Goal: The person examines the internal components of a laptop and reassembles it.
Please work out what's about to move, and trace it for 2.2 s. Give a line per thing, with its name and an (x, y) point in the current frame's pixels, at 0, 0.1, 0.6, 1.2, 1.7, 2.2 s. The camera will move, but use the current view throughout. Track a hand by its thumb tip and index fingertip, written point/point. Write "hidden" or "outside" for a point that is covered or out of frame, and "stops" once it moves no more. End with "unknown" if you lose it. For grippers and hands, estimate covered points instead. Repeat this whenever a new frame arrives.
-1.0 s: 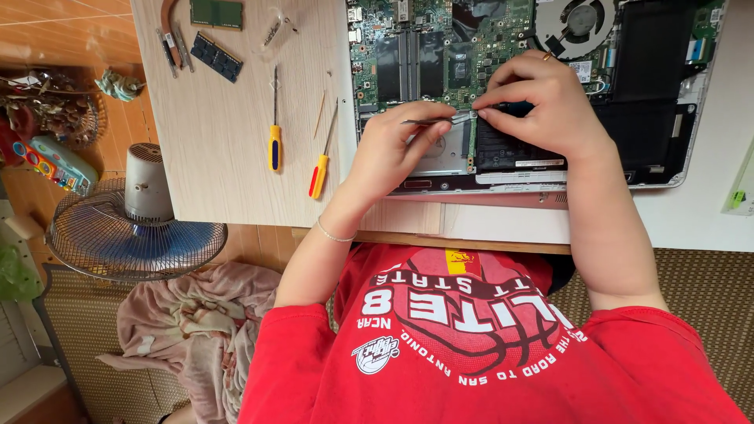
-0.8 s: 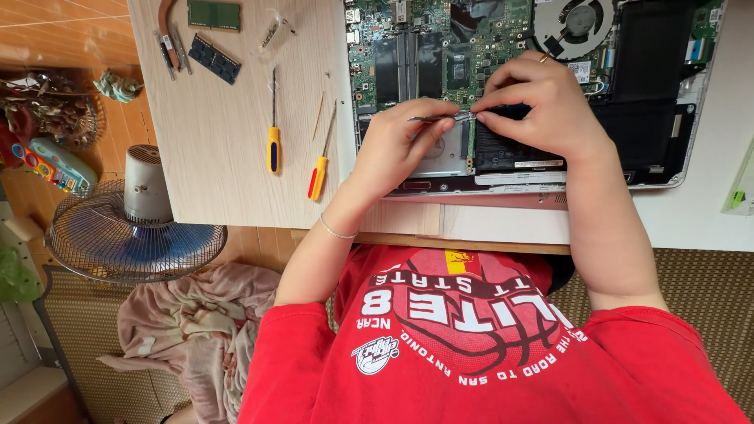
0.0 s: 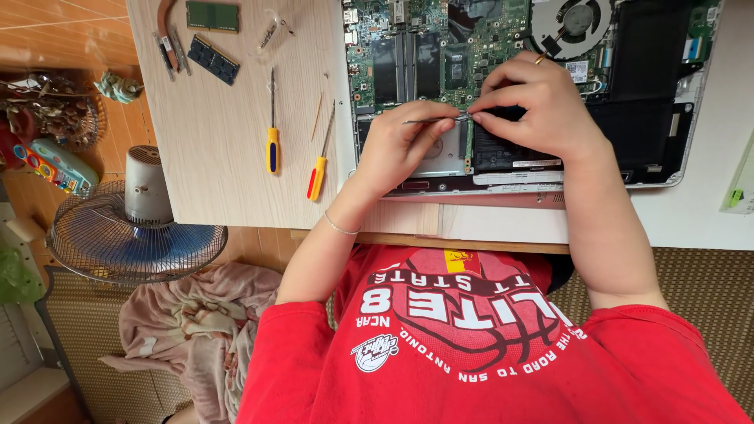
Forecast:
metal tweezers: (430, 120) (426, 121) (436, 150) (446, 183) (461, 154) (459, 151)
left hand: (450, 123)/(453, 112) (446, 122)/(452, 111) outside (445, 187)/(444, 172) (479, 153)/(449, 152) (471, 146)/(449, 147)
right hand: (481, 118)/(477, 109) (481, 118)/(476, 108) (485, 106)/(482, 92) (489, 99)/(484, 90) stops

